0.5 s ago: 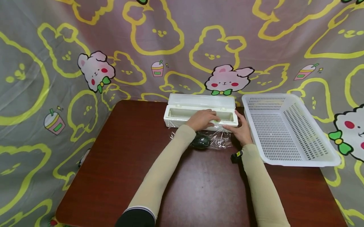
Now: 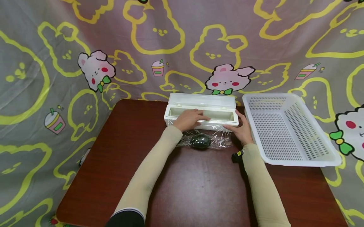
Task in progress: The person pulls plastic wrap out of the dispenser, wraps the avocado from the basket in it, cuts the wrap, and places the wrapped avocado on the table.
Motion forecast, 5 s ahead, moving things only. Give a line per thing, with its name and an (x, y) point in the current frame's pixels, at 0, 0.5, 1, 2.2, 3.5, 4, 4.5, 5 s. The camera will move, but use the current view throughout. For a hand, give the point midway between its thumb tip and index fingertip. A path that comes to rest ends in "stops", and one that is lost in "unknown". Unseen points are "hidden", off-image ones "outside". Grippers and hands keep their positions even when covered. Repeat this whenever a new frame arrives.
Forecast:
left hand: (206, 123) (202, 122) (199, 122) (188, 122) (176, 120) (174, 120) (170, 121) (169, 120)

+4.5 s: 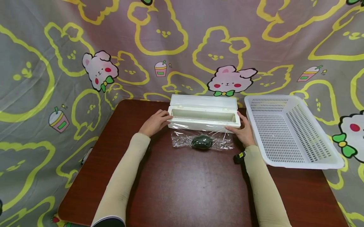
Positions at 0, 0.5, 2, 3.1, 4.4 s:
dark green avocado: (202, 142) (202, 142) (202, 142) (201, 150) (201, 155)
sheet of clear plastic wrap: (203, 139) (203, 139) (202, 137) (202, 142) (200, 157)
left hand: (171, 121) (171, 121) (176, 127) (174, 131) (167, 155)
right hand: (233, 119) (233, 119) (230, 129) (230, 132) (229, 169)

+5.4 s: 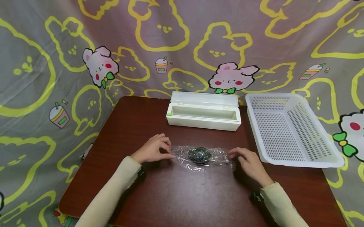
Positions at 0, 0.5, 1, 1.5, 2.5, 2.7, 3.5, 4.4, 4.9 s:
dark green avocado: (200, 155) (198, 155) (198, 153) (200, 151) (202, 148) (202, 148) (203, 145) stops
sheet of clear plastic wrap: (201, 158) (197, 158) (197, 154) (200, 151) (202, 148) (202, 148) (203, 145) stops
left hand: (172, 158) (186, 151) (196, 151) (198, 149) (200, 146) (200, 146) (201, 144) stops
right hand: (234, 155) (204, 156) (202, 152) (204, 149) (204, 146) (204, 145) (206, 143) stops

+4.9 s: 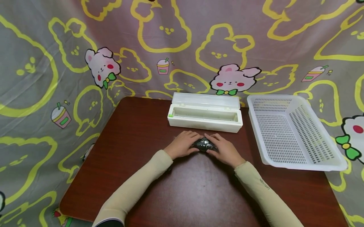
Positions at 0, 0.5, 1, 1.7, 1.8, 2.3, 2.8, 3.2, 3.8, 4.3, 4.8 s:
right hand: (206, 143) (206, 142) (206, 143) (209, 141) (210, 143) (211, 150) (209, 152) (207, 152) (208, 147) stops

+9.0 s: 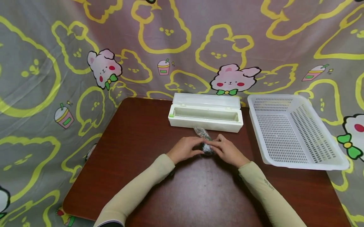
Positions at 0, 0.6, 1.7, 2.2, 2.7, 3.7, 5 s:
sheet of clear plastic wrap: (206, 144) (206, 144) (207, 146) (208, 149) (206, 156) (208, 151) (206, 149)
left hand: (206, 148) (205, 149) (205, 148) (200, 142) (203, 149) (205, 148) (206, 145)

